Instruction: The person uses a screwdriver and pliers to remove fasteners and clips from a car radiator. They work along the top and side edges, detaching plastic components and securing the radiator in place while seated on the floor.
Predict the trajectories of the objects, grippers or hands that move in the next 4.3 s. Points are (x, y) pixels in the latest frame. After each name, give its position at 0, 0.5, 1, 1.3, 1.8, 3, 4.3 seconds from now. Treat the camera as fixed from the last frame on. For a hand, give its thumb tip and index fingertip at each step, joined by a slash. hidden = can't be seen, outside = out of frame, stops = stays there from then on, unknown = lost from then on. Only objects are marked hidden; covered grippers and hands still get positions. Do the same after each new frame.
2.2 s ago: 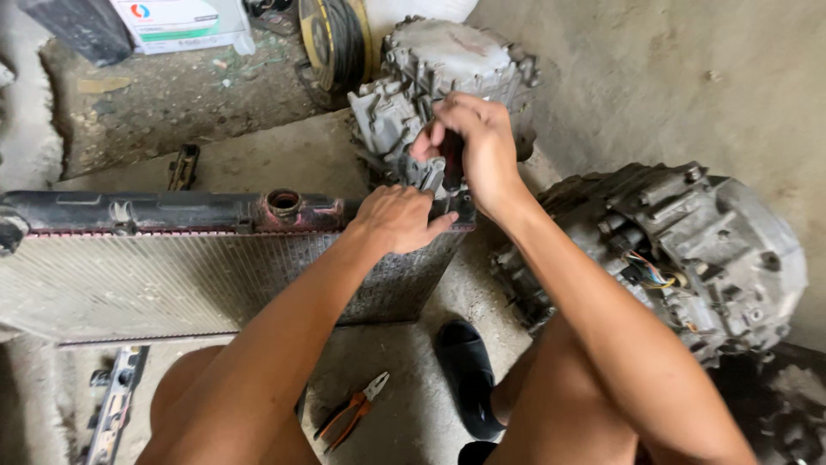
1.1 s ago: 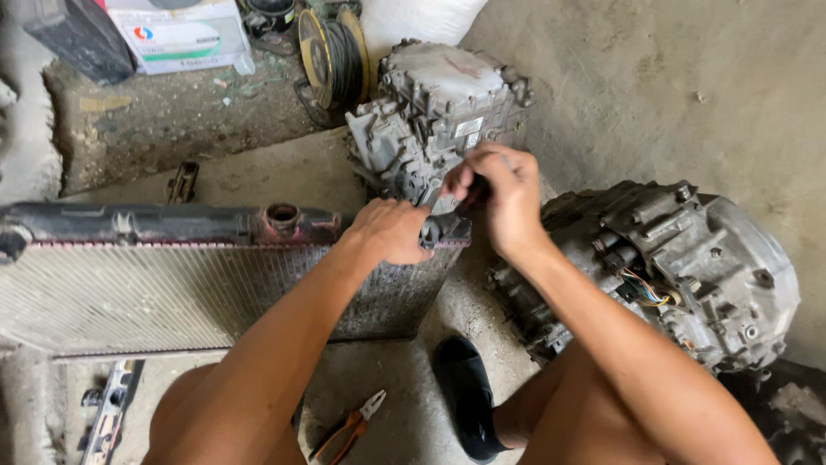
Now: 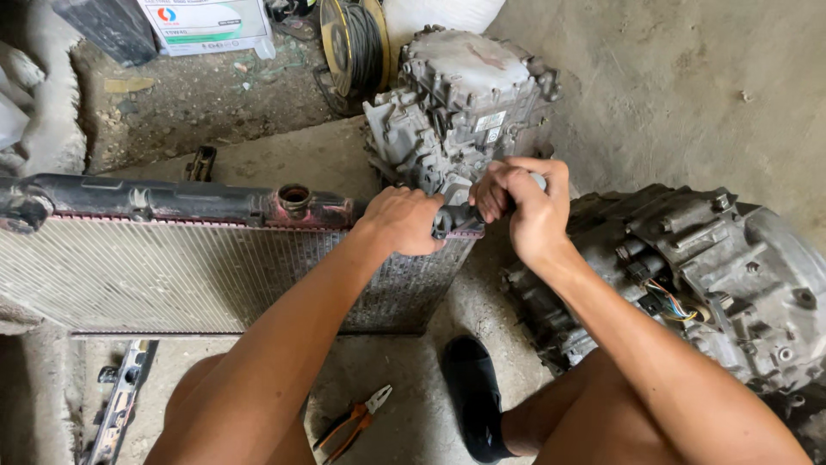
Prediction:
black and red screwdriver: (505, 199) (497, 193) (491, 198) (480, 179) (469, 190) (516, 209) (498, 214)
right hand: (502, 172)/(495, 198) (493, 163)/(495, 197) (483, 165)/(487, 196) (482, 126)/(485, 161) (467, 149)/(457, 174) (505, 173)/(504, 211) (480, 214)/(482, 206)

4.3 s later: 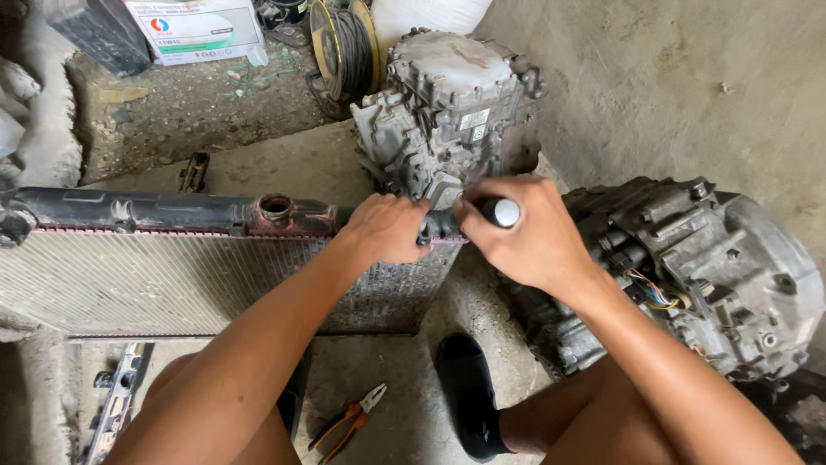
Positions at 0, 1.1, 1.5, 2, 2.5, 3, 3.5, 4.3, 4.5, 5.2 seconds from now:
black and red screwdriver: (483, 212) (501, 212) (470, 176) (482, 173) (522, 165) (528, 165) (513, 154) (505, 150) stops
left hand: (425, 251)/(417, 211) (425, 251)/(416, 208) (424, 257)/(419, 212) (452, 229)/(447, 216) (444, 220)/(441, 209) (448, 215)/(444, 209) (447, 228)/(459, 212) (455, 243)/(466, 231) (456, 240)/(468, 228) (450, 237)/(461, 224)
right hand: (464, 212)/(467, 205) (490, 208)/(489, 211) (469, 154)/(458, 163) (489, 111)/(483, 131) (561, 97)/(556, 122) (571, 84)/(560, 109) (558, 79)/(546, 88) (512, 89)/(539, 82) (512, 91)/(530, 83) (507, 107)/(522, 90)

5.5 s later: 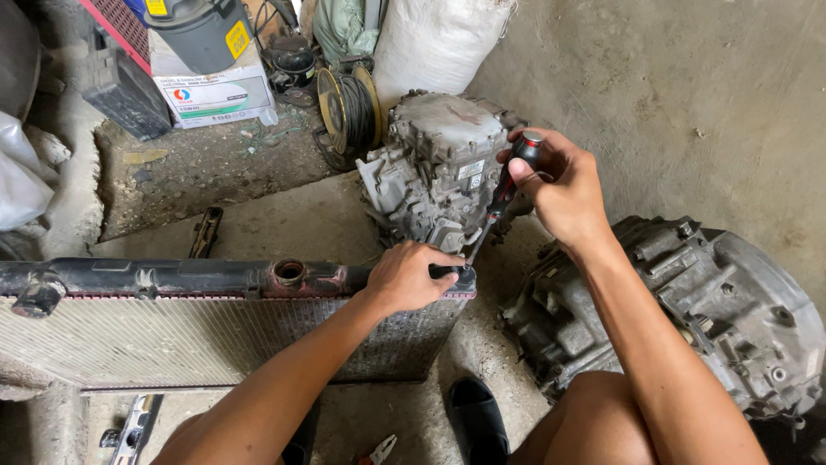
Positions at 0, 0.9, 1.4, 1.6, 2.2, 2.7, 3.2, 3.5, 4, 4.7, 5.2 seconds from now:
black and red screwdriver: (502, 198) (503, 213) (475, 227) (476, 228) (475, 228) (474, 228) (481, 225) (496, 226) (485, 224) (465, 215) (454, 224)
car radiator with black plastic tank: (243, 323) (243, 319) (243, 318) (245, 319) (244, 319) (242, 320) (244, 319) (242, 319) (243, 318) (225, 318) (224, 315)
left hand: (453, 279)/(464, 265) (437, 276)/(449, 254) (454, 282)/(459, 259) (452, 282)/(458, 261) (445, 284)/(453, 265) (446, 285)/(453, 262) (438, 280)/(456, 259) (432, 281)/(433, 263) (415, 276)/(410, 263) (375, 249)/(372, 237) (350, 250)/(332, 254)
right hand: (513, 165)/(511, 142) (521, 187)/(520, 157) (484, 215)/(482, 187) (484, 215)/(484, 187) (471, 202)/(489, 189) (469, 208)/(489, 188) (478, 203)/(501, 183) (496, 196)/(518, 185) (478, 198)/(498, 188) (466, 181)/(483, 174) (447, 201)/(467, 189)

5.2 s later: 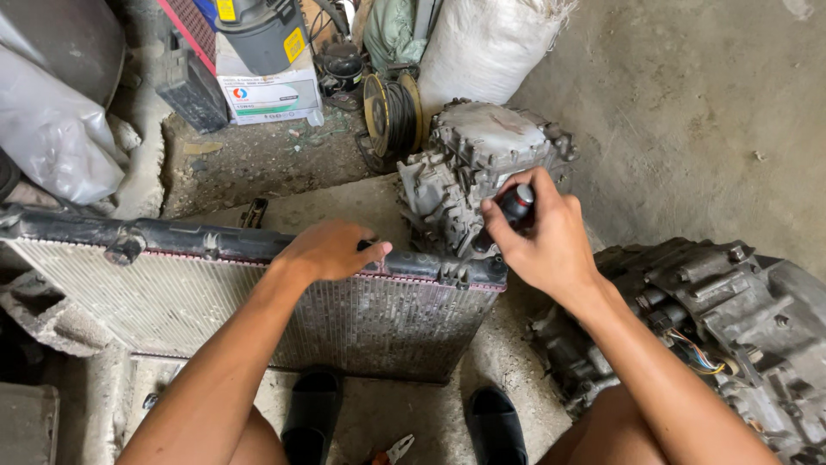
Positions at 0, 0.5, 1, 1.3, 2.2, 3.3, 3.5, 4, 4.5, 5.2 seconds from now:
black and red screwdriver: (493, 230) (486, 238) (504, 264) (532, 235) (504, 226) (507, 228) (504, 228) (502, 229) (496, 224) (489, 233)
car radiator with black plastic tank: (265, 300) (265, 299) (263, 296) (272, 297) (287, 304) (283, 303) (282, 305) (283, 302) (280, 301) (275, 300)
left hand: (387, 249)/(368, 252) (389, 247)/(370, 247) (392, 253)/(374, 245) (428, 259)/(397, 255) (470, 277)/(449, 262) (461, 290)/(446, 262) (460, 291)/(444, 268) (455, 292)/(442, 268) (453, 292)/(441, 262) (467, 275)/(445, 250)
right hand: (488, 207)/(509, 197) (469, 231)/(491, 210) (492, 245)/(499, 238) (527, 194)/(546, 200) (507, 181)/(500, 187) (521, 172)/(508, 196) (517, 172)/(503, 198) (515, 177)/(503, 198) (503, 179)/(492, 193) (490, 196)/(477, 216)

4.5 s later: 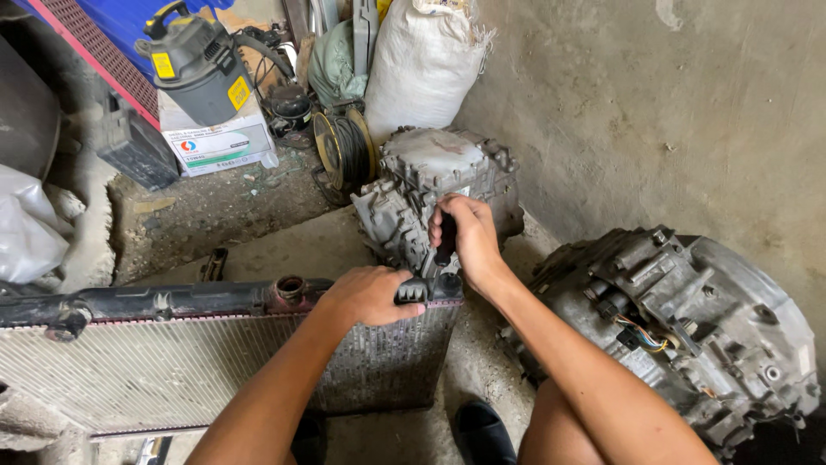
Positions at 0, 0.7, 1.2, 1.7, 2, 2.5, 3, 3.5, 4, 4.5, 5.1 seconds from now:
black and red screwdriver: (447, 243) (440, 253) (447, 254) (454, 253) (459, 251) (494, 260) (519, 323) (511, 339) (507, 285) (466, 271) (523, 309)
car radiator with black plastic tank: (245, 351) (241, 351) (243, 354) (243, 353) (243, 354) (252, 358) (249, 361) (246, 370) (253, 369) (257, 364) (258, 362)
left hand: (419, 314)/(404, 286) (430, 295)/(408, 273) (433, 288)/(410, 284) (441, 299)/(414, 281) (445, 298)/(419, 281) (442, 321)/(436, 286) (460, 326)/(429, 297) (462, 335)/(435, 307) (466, 327)/(437, 302) (468, 332)/(439, 297) (457, 330)/(436, 292)
right hand: (446, 200)/(438, 215) (436, 218)/(426, 238) (442, 220)/(447, 249) (449, 216)/(451, 241) (455, 215)/(460, 242) (495, 221)/(499, 254) (527, 296)/(522, 329) (521, 327)/(514, 358) (536, 243)/(522, 278) (470, 217)/(469, 244) (571, 281)/(553, 313)

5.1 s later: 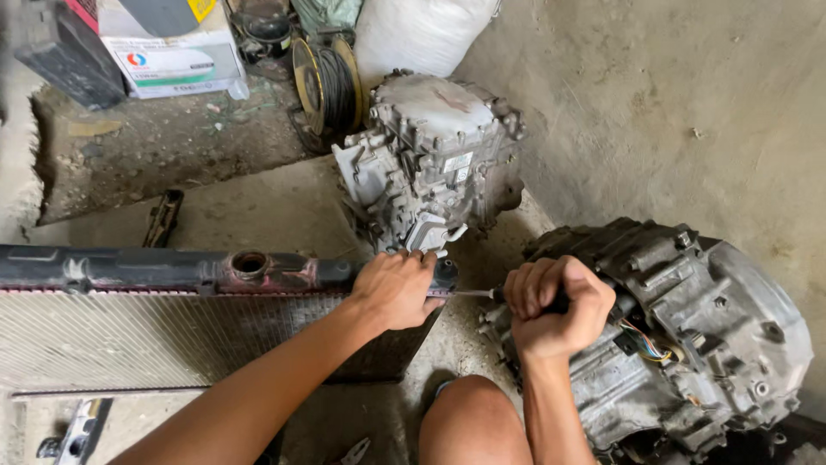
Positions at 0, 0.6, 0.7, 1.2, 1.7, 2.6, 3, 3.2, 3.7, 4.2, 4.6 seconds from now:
black and red screwdriver: (519, 296) (509, 273) (498, 249) (491, 244) (565, 208) (504, 269) (494, 295) (489, 300) (492, 276) (493, 280) (470, 237)
car radiator with black plastic tank: (213, 323) (212, 332) (212, 329) (208, 327) (212, 318) (199, 314) (200, 319) (194, 325) (195, 319) stops
left hand: (437, 303)/(418, 260) (454, 303)/(418, 274) (453, 299)/(418, 272) (441, 276)/(418, 272) (427, 283)/(405, 265) (426, 300)/(398, 257) (439, 305)/(403, 268) (445, 310)/(408, 264) (423, 313)/(410, 261) (420, 315)/(394, 260) (420, 315)/(390, 265)
right hand: (578, 272)/(551, 304) (553, 226)/(530, 268) (532, 194)/(513, 237) (530, 179)/(515, 217) (640, 121)/(611, 179) (527, 235)/(504, 267) (529, 270)/(491, 293) (524, 286)/(481, 302) (552, 252)/(491, 279) (577, 261)/(502, 283) (534, 190)/(474, 231)

